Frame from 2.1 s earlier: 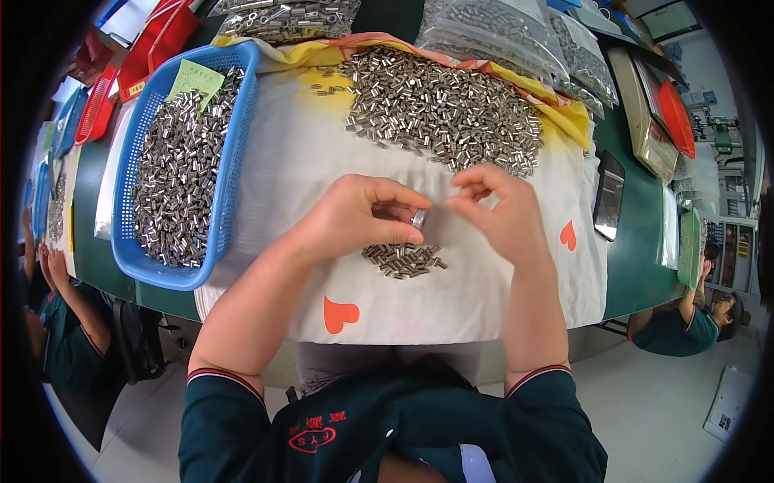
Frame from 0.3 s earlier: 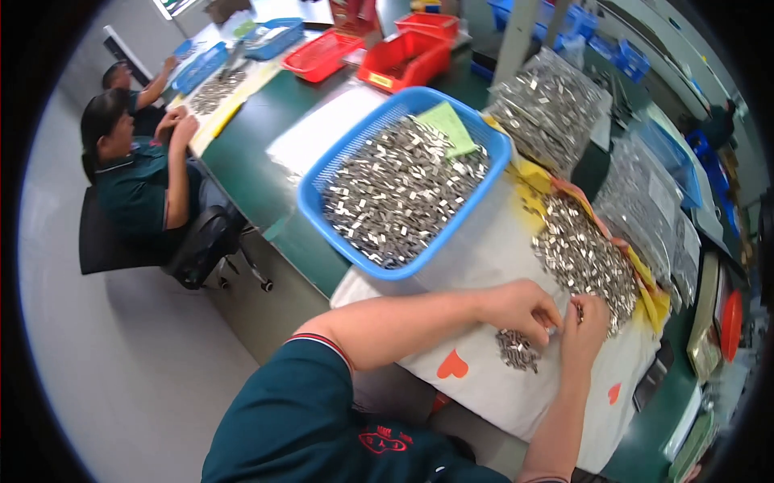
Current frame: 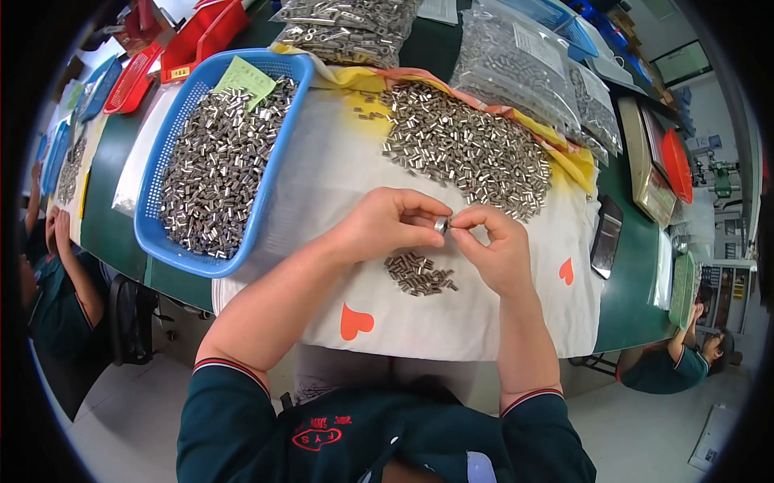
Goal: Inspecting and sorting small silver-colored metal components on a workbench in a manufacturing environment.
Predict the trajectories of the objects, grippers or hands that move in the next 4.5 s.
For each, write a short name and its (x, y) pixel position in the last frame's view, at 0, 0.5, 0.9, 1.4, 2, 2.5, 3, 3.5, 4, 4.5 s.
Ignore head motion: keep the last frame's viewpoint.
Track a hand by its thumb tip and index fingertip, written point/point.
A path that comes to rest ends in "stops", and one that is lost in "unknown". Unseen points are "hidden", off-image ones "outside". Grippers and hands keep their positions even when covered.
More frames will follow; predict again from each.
silver metal ring gauge: (441, 226) (439, 226) (438, 245) (438, 240) (439, 234) (439, 234) (443, 270) (442, 229) (443, 228) (444, 258)
small silver metal pin: hidden hidden hidden (483, 219) (447, 237) hidden hidden hidden hidden hidden
small silver metal pin: hidden hidden hidden hidden hidden hidden hidden (464, 225) (449, 232) hidden
left hand: (438, 240)/(445, 216) (435, 244)/(441, 218) (431, 260)/(442, 236) (431, 256)/(442, 232) (434, 246)/(443, 222) (436, 248)/(442, 223) (435, 286)/(447, 260) (441, 247)/(448, 223) (439, 245)/(446, 219) (440, 272)/(448, 248)
right hand: (458, 231)/(457, 224) (452, 239)/(456, 231) (499, 223)/(501, 218) (486, 223)/(488, 221) (455, 246)/(459, 241) (450, 245)/(461, 242) (485, 219)/(490, 217) (469, 229)/(472, 226) (456, 241)/(459, 239) (458, 245)/(466, 231)

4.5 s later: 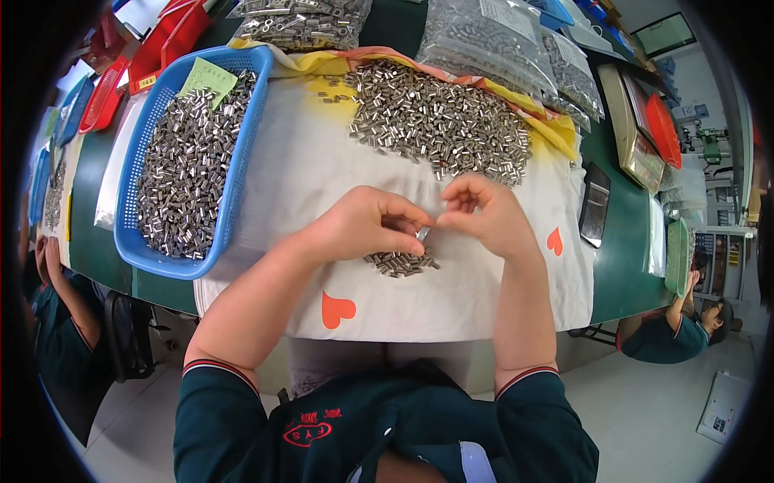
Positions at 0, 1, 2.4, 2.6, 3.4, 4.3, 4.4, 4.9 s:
silver metal ring gauge: (422, 233) (418, 206) (418, 201) (417, 201) (415, 194) (424, 227) (425, 224) (416, 194)
small silver metal pin: hidden hidden hidden hidden hidden (448, 171) (444, 170) (430, 194)
left hand: (419, 248)/(426, 223) (414, 220)/(424, 194) (414, 216)/(420, 192) (415, 216)/(419, 191) (416, 213)/(422, 189) (421, 246)/(427, 220) (420, 244)/(425, 216) (415, 210)/(421, 184)
right hand: (436, 219)/(444, 203) (431, 219)/(433, 210) (432, 210)/(432, 203) (435, 209)/(436, 203) (440, 197)/(441, 190) (455, 178)/(458, 173) (450, 175)/(453, 171) (437, 201)/(436, 194)

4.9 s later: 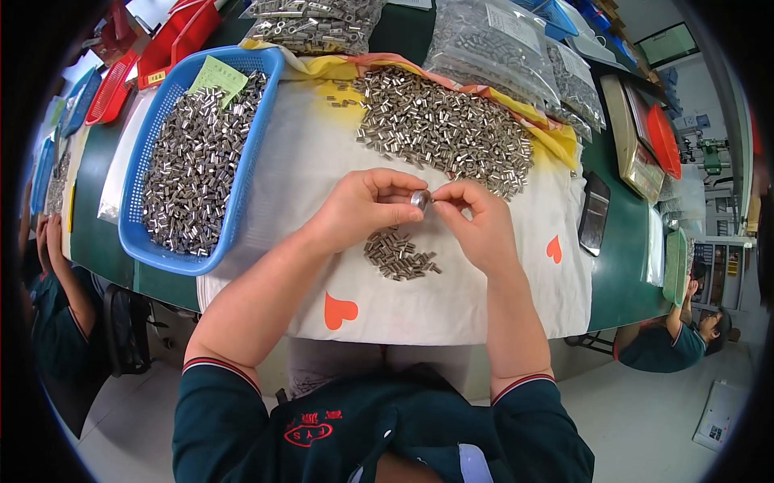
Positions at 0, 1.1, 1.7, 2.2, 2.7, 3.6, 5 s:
silver metal ring gauge: (418, 199) (420, 216) (415, 198) (423, 228) (418, 199) (417, 210) (417, 197)
small silver metal pin: hidden (446, 171) (421, 203) hidden hidden hidden hidden
small silver metal pin: hidden hidden hidden (446, 172) (425, 204) hidden hidden
left hand: (417, 215)/(424, 189) (417, 235)/(426, 210) (415, 212)/(420, 190) (420, 248)/(427, 224) (416, 211)/(422, 189) (417, 222)/(422, 200) (414, 212)/(418, 188)
right hand: (439, 206)/(438, 200) (450, 180)/(454, 171) (432, 212)/(435, 200) (455, 180)/(457, 175) (435, 209)/(434, 202) (436, 215)/(436, 203) (431, 209)/(432, 203)

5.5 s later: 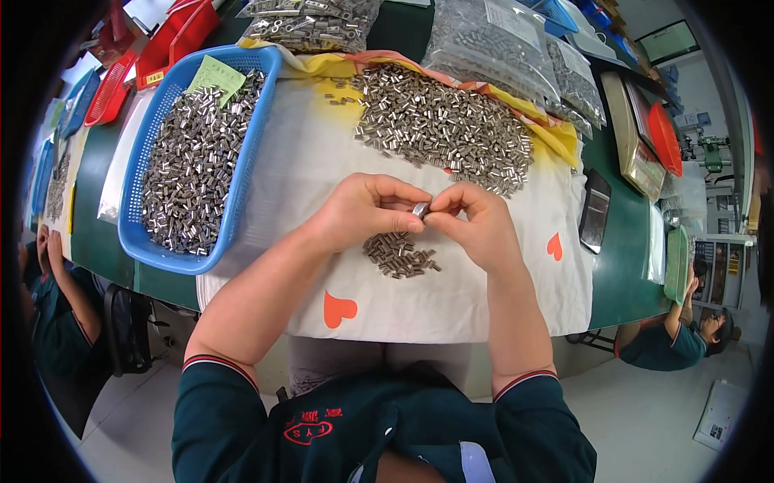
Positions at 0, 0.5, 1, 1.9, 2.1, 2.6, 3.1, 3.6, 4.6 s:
silver metal ring gauge: (420, 210) (421, 226) (420, 205) (415, 198) (422, 220) (414, 195) (412, 198) (422, 224) (416, 201)
small silver metal pin: hidden hidden (458, 183) (422, 202) hidden hidden hidden hidden hidden
small silver metal pin: hidden hidden hidden hidden hidden (436, 181) (418, 201) hidden hidden
small silver metal pin: hidden hidden hidden hidden hidden hidden hidden (451, 172) (425, 204)
left hand: (415, 219)/(423, 197) (419, 245)/(427, 220) (418, 219)/(423, 197) (414, 213)/(417, 191) (420, 232)/(425, 209) (413, 211)/(419, 187) (412, 212)/(416, 187) (417, 244)/(425, 217) (414, 215)/(422, 190)
right hand: (431, 215)/(435, 205) (444, 172)/(447, 166) (448, 178)/(450, 176) (429, 211)/(433, 202) (445, 201)/(447, 193) (441, 192)/(442, 185) (426, 208)/(428, 199) (458, 181)/(460, 173) (432, 212)/(432, 203)

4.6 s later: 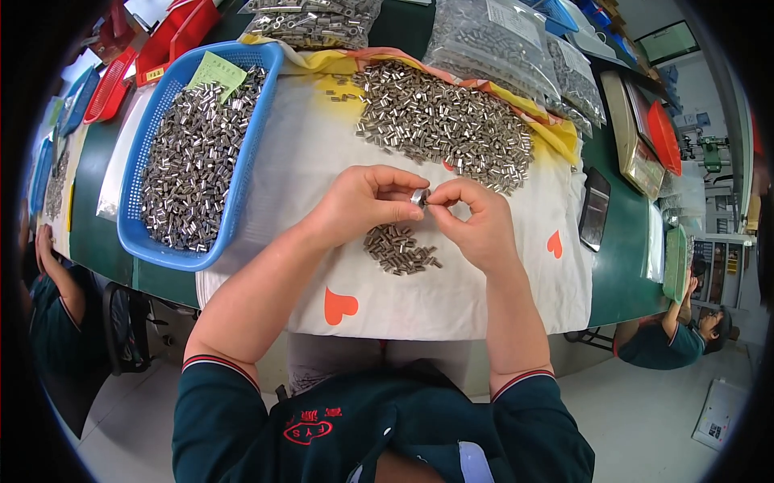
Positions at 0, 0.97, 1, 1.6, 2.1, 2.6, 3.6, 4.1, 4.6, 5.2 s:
silver metal ring gauge: (418, 197) (424, 218) (423, 217) (417, 196) (417, 194) (423, 221) (415, 193) (424, 226) (416, 195) (416, 208)
left hand: (416, 211)/(424, 186) (418, 235)/(427, 209) (418, 234)/(427, 209) (415, 210)/(421, 188) (415, 209)/(421, 186) (420, 234)/(427, 210) (413, 207)/(418, 185) (421, 243)/(426, 217) (414, 208)/(421, 184) (415, 225)/(420, 199)
right hand: (434, 208)/(434, 200) (448, 176)/(449, 167) (448, 179)/(450, 169) (446, 194)/(441, 185) (430, 205)/(431, 197) (464, 185)/(466, 177) (429, 206)/(432, 197) (456, 176)/(457, 166) (438, 202)/(437, 196) (438, 210)/(440, 197)

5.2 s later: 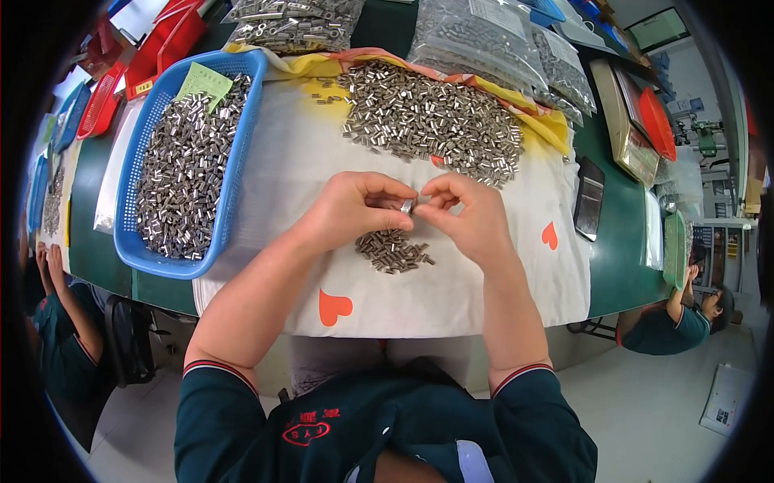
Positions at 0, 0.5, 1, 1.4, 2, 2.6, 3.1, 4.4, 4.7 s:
small silver metal pin: hidden (455, 186) (445, 184) (416, 202) hidden hidden hidden hidden hidden
small silver metal pin: hidden hidden hidden hidden (455, 178) (415, 199) (416, 203) hidden hidden
right hand: (429, 208)/(431, 194) (460, 192)/(461, 188) (453, 187)/(450, 180) (425, 209)/(423, 202) (459, 189)/(461, 182) (426, 209)/(425, 201) stops

